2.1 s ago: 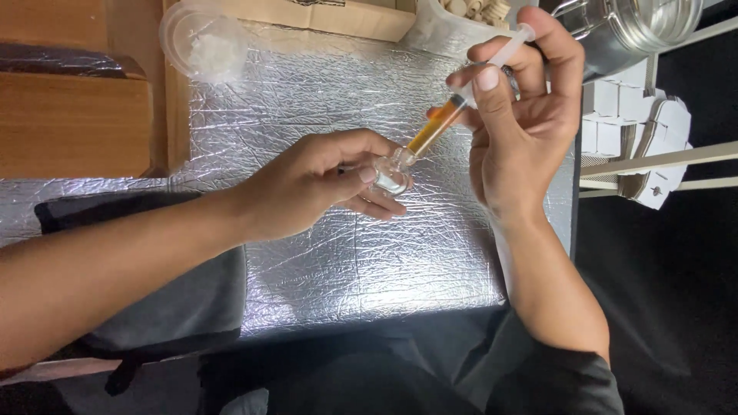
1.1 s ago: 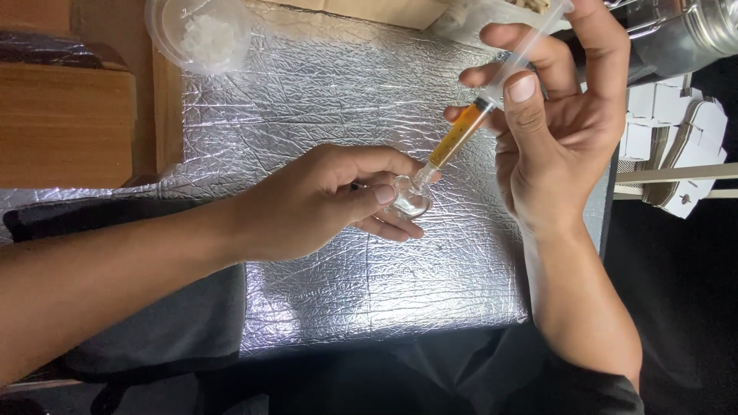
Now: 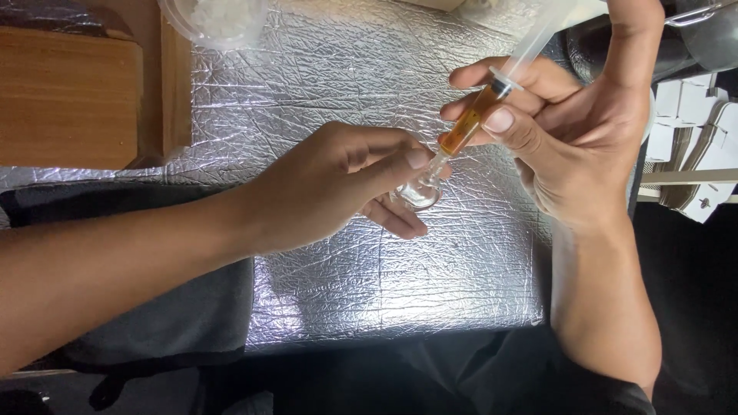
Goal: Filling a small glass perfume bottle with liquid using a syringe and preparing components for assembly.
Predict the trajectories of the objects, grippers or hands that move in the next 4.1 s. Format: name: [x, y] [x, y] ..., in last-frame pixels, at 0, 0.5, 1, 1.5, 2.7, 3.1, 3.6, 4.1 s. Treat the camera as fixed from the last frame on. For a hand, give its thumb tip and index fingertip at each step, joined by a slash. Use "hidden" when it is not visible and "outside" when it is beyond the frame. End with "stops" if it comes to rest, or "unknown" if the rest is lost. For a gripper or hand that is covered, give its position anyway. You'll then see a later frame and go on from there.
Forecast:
small glass perfume bottle: [419, 189] [429, 193] [431, 199] [428, 193] [425, 196] [425, 197] [425, 195] [427, 184]
clear plastic syringe: [498, 85] [511, 87] [528, 84] [527, 77] [524, 83] [525, 85] [533, 84] [557, 81]
left hand: [426, 160]/[447, 181] [418, 189]/[457, 181] [422, 191]/[450, 191] [418, 187]/[449, 177] [421, 187]/[450, 173] [415, 189]/[448, 179] [417, 187]/[447, 174] [415, 179]/[454, 160]
right hand: [488, 112]/outside [498, 114]/outside [502, 130]/outside [490, 127]/outside [487, 132]/outside [486, 133]/outside [492, 132]/outside [514, 122]/outside

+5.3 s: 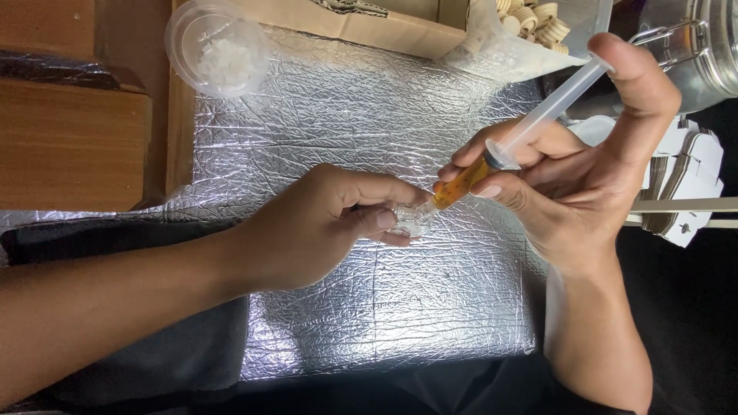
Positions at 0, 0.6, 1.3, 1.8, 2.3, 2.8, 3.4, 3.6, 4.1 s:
right hand: [476, 179]/[606, 62] [487, 167]/[617, 49] [479, 169]/[581, 50] [480, 173]/[598, 56] [477, 168]/[605, 60] [479, 176]/[603, 63] [475, 175]/[597, 63] [478, 177]/[601, 60] [475, 176]/[600, 58]

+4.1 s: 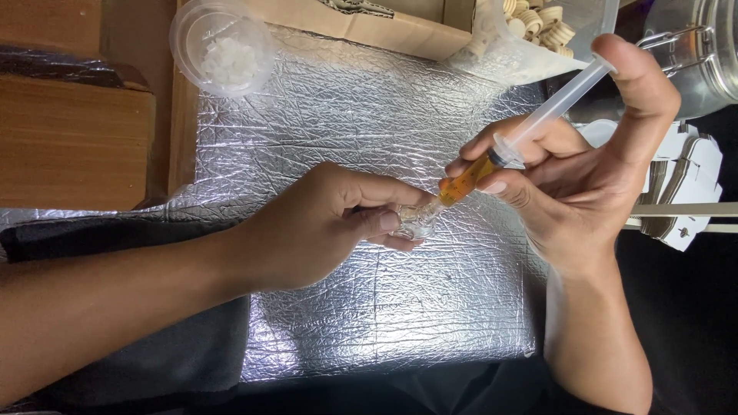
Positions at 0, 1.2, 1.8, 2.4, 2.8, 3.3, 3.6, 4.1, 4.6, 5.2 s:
clear plastic syringe: [518, 136] [512, 136] [507, 137] [505, 137] [503, 138] stops
right hand: [481, 179]/[610, 62] [481, 172]/[596, 71] [482, 174]/[589, 73] [485, 175]/[586, 61] [480, 175]/[582, 60] [483, 174]/[581, 57] [480, 174]/[579, 61] [483, 176]/[576, 59] [483, 175]/[576, 61] [480, 175]/[577, 68]

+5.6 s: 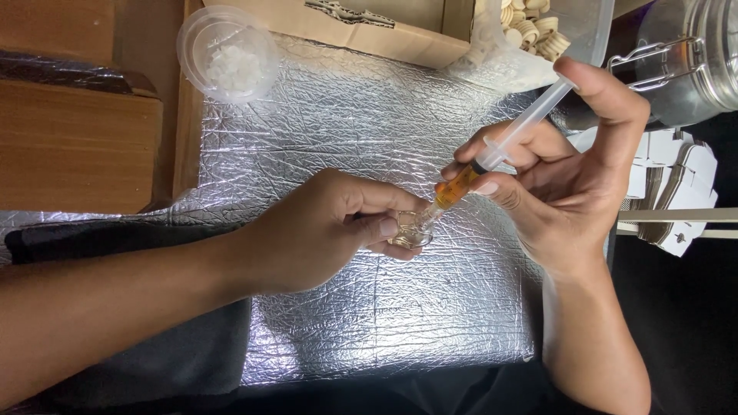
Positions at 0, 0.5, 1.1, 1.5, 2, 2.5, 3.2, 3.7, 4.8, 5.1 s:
right hand: [482, 182]/[569, 77] [480, 180]/[570, 75] [479, 179]/[571, 77] [479, 181]/[568, 76] [480, 183]/[566, 78] [479, 183]/[566, 78] [476, 180]/[566, 78] [478, 182]/[563, 81] [477, 184]/[554, 79] [477, 182]/[556, 87]

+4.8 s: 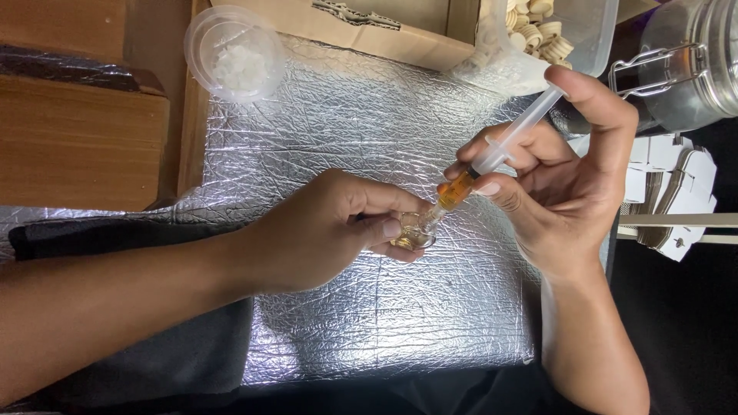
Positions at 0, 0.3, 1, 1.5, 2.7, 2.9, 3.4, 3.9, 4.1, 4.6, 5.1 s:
right hand: [480, 187]/[558, 83] [481, 185]/[560, 92] [482, 183]/[557, 96] [482, 185]/[554, 99] [482, 184]/[551, 105] [478, 183]/[547, 98] [481, 181]/[547, 106] [481, 182]/[549, 108] [481, 182]/[545, 107] [479, 181]/[540, 102] [478, 180]/[541, 110]

